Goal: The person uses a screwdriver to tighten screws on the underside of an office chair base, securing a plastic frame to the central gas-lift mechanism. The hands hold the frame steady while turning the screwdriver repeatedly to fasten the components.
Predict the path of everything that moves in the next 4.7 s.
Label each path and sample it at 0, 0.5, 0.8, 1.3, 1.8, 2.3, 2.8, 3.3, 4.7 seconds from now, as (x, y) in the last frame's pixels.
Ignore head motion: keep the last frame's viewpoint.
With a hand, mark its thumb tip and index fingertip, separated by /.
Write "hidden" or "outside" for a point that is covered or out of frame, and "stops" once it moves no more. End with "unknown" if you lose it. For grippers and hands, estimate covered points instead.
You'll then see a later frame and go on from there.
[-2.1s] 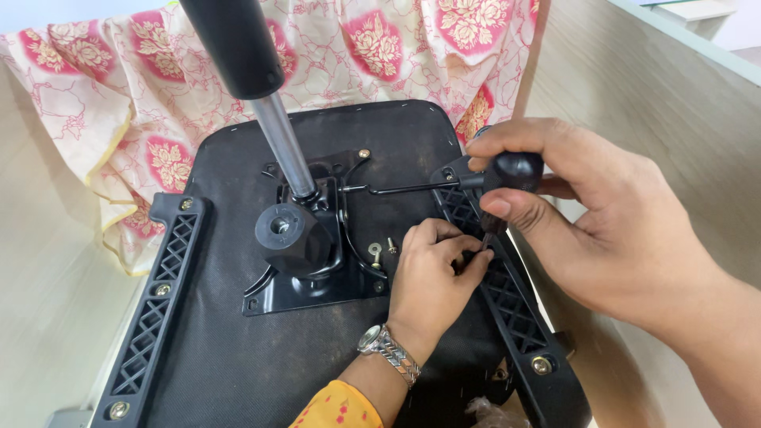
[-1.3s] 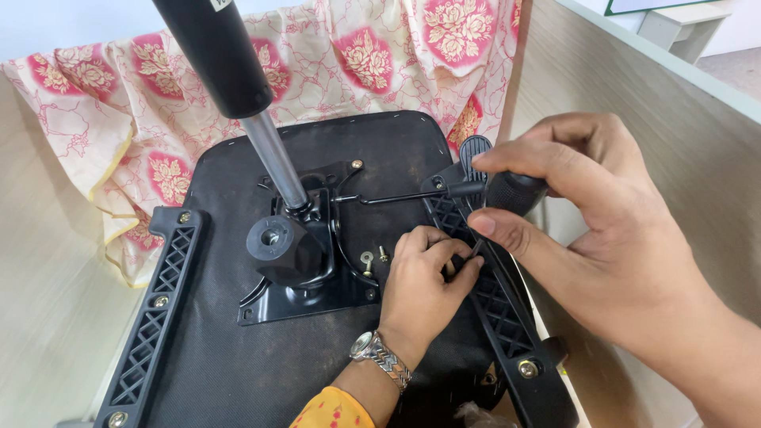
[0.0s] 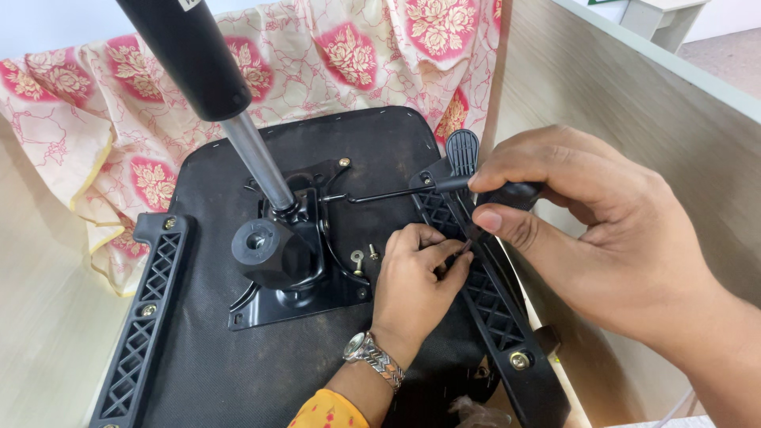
black-handled screwdriver: (493, 203) (482, 225) (486, 205) (488, 198) (481, 194) (485, 192) (490, 190) (483, 196) (484, 198)
right hand: (484, 223)/(482, 181) (482, 250)/(455, 203) (490, 227)/(473, 180) (473, 223)/(474, 174) (486, 216)/(472, 156) (487, 206)/(483, 157) (476, 218)/(482, 151) (495, 206)/(484, 175) (470, 227)/(471, 169)

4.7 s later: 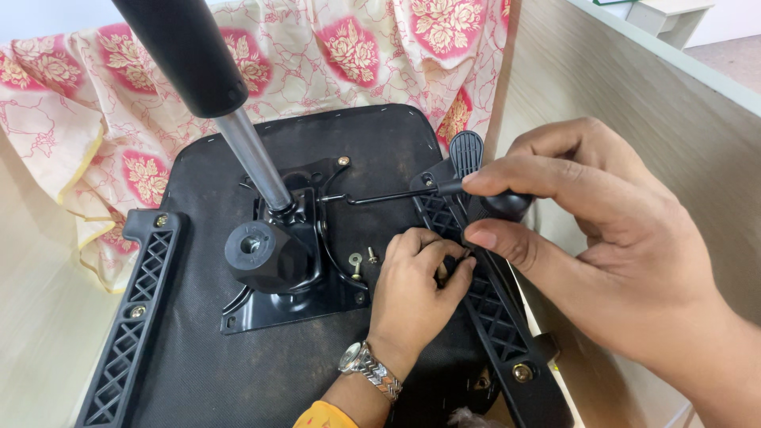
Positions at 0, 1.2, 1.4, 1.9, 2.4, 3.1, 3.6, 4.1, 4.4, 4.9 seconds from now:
black-handled screwdriver: (491, 208) (492, 196) (500, 192) (487, 205) (489, 207) (489, 198) (493, 193) (516, 178) (547, 166) (543, 175)
right hand: (476, 237)/(478, 177) (502, 215)/(499, 152) (499, 214)/(508, 152) (517, 224)/(487, 175) (475, 237)/(476, 178) (508, 207)/(491, 159) (495, 207)/(499, 168) (550, 165)/(555, 112) (582, 137)/(595, 108) (579, 141)/(598, 112)

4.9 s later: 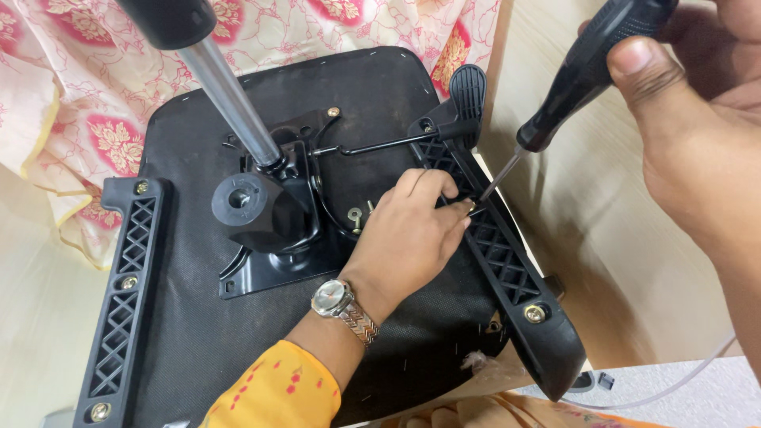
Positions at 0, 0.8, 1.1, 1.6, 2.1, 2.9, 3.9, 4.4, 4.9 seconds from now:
black-handled screwdriver: (571, 89) (547, 94) (528, 107) (477, 102) (500, 106) (511, 109) (504, 101) stops
left hand: (465, 225)/(469, 207) (466, 233)/(458, 193) (468, 232)/(463, 196) (458, 211)/(459, 186) (463, 208)/(466, 193) (464, 207)/(464, 197) (470, 206)/(463, 197) (471, 208)/(463, 197) (469, 208)/(469, 192)
right hand: (615, 41)/(636, 6) (597, 57)/(588, 51) (567, 73)/(582, 16) (507, 70)/(495, 24) (503, 67)/(513, 26) (538, 108)/(516, 40) (495, 136)/(501, 50) (511, 118)/(509, 40) (540, 103)/(501, 43)

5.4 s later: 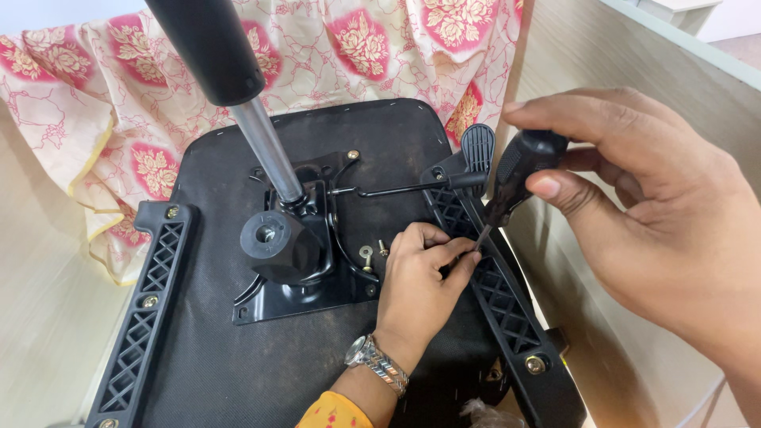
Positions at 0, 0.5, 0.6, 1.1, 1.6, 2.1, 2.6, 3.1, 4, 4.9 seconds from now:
black-handled screwdriver: (514, 175) (500, 188) (513, 181) (505, 183) (511, 181) (524, 177) (510, 178) (519, 175) (508, 186) (522, 184)
right hand: (538, 184)/(520, 121) (519, 205)/(506, 157) (511, 194)/(515, 153) (538, 188)/(503, 137) (524, 198)/(513, 132) (519, 190)/(518, 146) (512, 203)/(512, 139) (526, 184)/(521, 125) (536, 195)/(510, 147) (524, 194)/(517, 161)

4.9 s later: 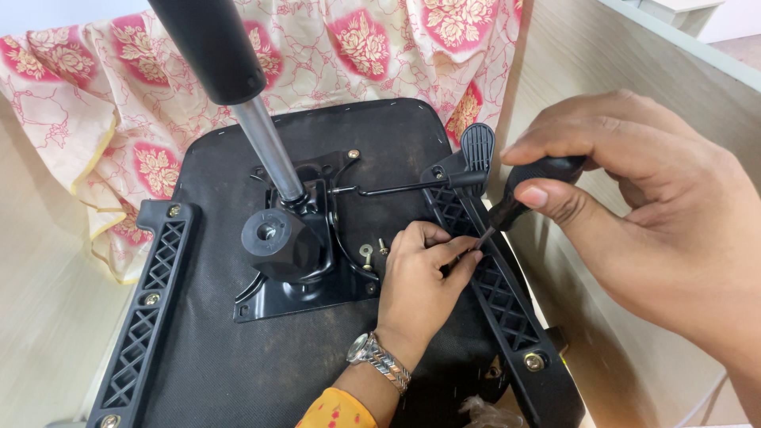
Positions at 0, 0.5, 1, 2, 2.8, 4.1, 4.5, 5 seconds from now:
black-handled screwdriver: (522, 182) (524, 172) (511, 173) (508, 182) (496, 185) (505, 182) (503, 189) (494, 193)
right hand: (524, 192)/(517, 159) (514, 193)/(530, 119) (521, 184)/(521, 116) (524, 186)/(517, 144) (524, 202)/(499, 146) (522, 192)/(506, 136) (496, 218)/(498, 160) (519, 214)/(487, 166)

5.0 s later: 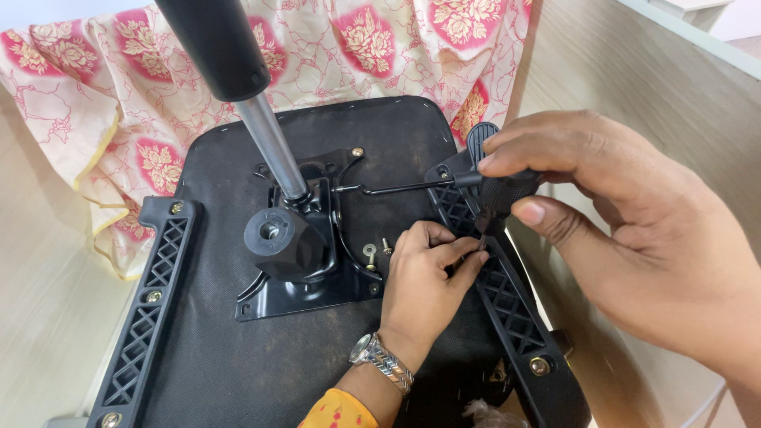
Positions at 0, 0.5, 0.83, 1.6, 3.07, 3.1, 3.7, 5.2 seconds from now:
black-handled screwdriver: (501, 194) (505, 190) (510, 183) (529, 177) (520, 176) (524, 176) (527, 168) (522, 183)
right hand: (526, 215)/(495, 167) (528, 210)/(507, 151) (508, 210)/(516, 138) (523, 189)/(535, 146) (516, 194)/(525, 131) (511, 199)/(526, 133) (547, 160)/(551, 98) (518, 209)/(519, 143)

